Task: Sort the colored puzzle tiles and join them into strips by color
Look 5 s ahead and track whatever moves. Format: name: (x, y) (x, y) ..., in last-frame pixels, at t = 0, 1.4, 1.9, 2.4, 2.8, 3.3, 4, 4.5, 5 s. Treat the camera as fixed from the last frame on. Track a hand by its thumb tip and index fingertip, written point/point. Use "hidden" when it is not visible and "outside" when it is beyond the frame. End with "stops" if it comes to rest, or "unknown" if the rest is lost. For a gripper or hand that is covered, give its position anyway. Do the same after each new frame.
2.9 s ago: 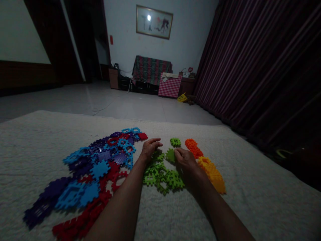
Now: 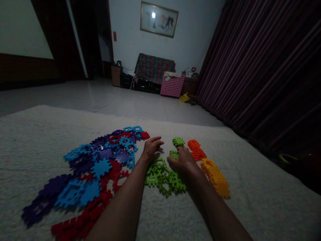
left hand: (163, 142)/(162, 138) (158, 140)/(157, 136) (153, 139)/(152, 134) (164, 147)/(167, 143) (170, 154)/(173, 151) (170, 158)/(174, 153) (174, 165)/(174, 163) (172, 160)/(172, 153) (178, 164)/(181, 158)

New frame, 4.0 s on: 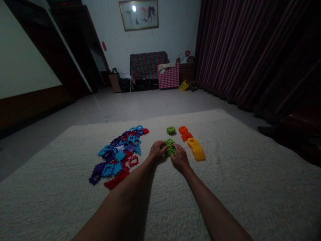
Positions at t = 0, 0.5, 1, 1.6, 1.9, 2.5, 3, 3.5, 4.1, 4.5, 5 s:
green square tile: hidden hidden hidden (173, 153) (173, 152) (173, 152) (174, 141) (172, 134) stops
left hand: (166, 147)/(167, 145) (164, 144)/(165, 139) (169, 146)/(172, 141) (167, 143)/(169, 141) (168, 145)/(171, 143) (168, 146)/(170, 144) (163, 137)/(164, 136) (162, 136)/(163, 135) stops
right hand: (173, 153)/(171, 145) (173, 153)/(172, 142) (173, 155)/(172, 143) (170, 155)/(175, 145) (170, 156)/(175, 145) (175, 157)/(174, 145) (171, 143)/(175, 135) (169, 134)/(173, 128) (170, 135)/(173, 128) (172, 135)/(175, 130) (169, 152)/(168, 143)

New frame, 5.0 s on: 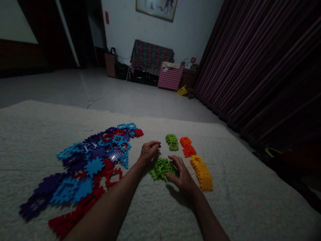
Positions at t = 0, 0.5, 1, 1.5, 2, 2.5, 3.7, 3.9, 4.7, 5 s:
green lattice tile: (170, 171) (175, 165) (176, 164) (177, 165) (175, 147) (174, 145) (174, 146) (176, 144) (172, 136) (172, 137)
right hand: (169, 173)/(168, 159) (173, 167)/(170, 161) (174, 163)/(179, 152) (175, 165)/(178, 157) (173, 149)/(178, 140) (172, 147)/(177, 139) (171, 146)/(178, 137) (172, 144)/(178, 136) (170, 138)/(173, 132) (161, 176)/(158, 157)

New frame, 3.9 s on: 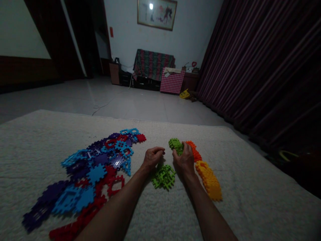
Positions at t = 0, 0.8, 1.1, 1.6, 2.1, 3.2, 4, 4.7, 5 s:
green lattice tile: (179, 149) (175, 141) stops
green square frame tile: hidden hidden hidden (161, 173) (170, 164) (173, 159) (180, 143) stops
right hand: (175, 149)/(181, 141) (173, 143)/(176, 137) (165, 184)/(161, 163) (162, 186)/(156, 169) (167, 161)/(166, 165) (172, 162)/(177, 153) (178, 143)/(185, 138) stops

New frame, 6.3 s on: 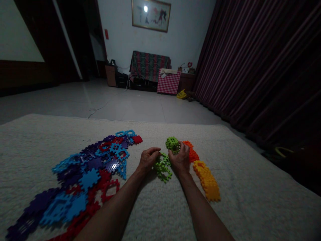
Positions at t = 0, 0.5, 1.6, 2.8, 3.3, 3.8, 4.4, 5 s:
green square lattice tile: (164, 163) (164, 163) (164, 160) (173, 162) (174, 150) stops
left hand: (159, 153)/(161, 150) (160, 153)/(161, 150) (157, 151)/(160, 148) (159, 156)/(163, 154) (159, 156)/(163, 154) (155, 154)/(160, 150) (148, 148)/(150, 144) (149, 147)/(150, 143)
right hand: (171, 150)/(178, 141) (171, 150)/(178, 141) (169, 158)/(167, 155) (170, 164)/(175, 155) (171, 152)/(180, 143) (172, 152)/(179, 144) (154, 164)/(156, 155) (157, 164)/(156, 153)

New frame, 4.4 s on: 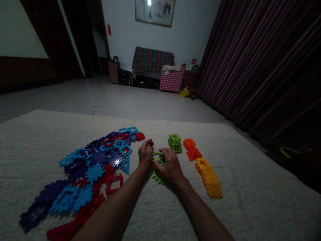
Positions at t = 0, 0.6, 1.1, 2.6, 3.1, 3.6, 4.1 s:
green open frame tile: (159, 157) (159, 156) (172, 150) (177, 147) (177, 147) hidden hidden
green square frame tile: (159, 177) (159, 177) (159, 177) (159, 177) (158, 176) (176, 148) (178, 148)
right hand: (156, 161)/(158, 151) (159, 161)/(159, 150) (170, 156)/(175, 143) (163, 169)/(161, 161) (162, 182)/(156, 170) (172, 152)/(180, 140) (175, 150)/(183, 140)

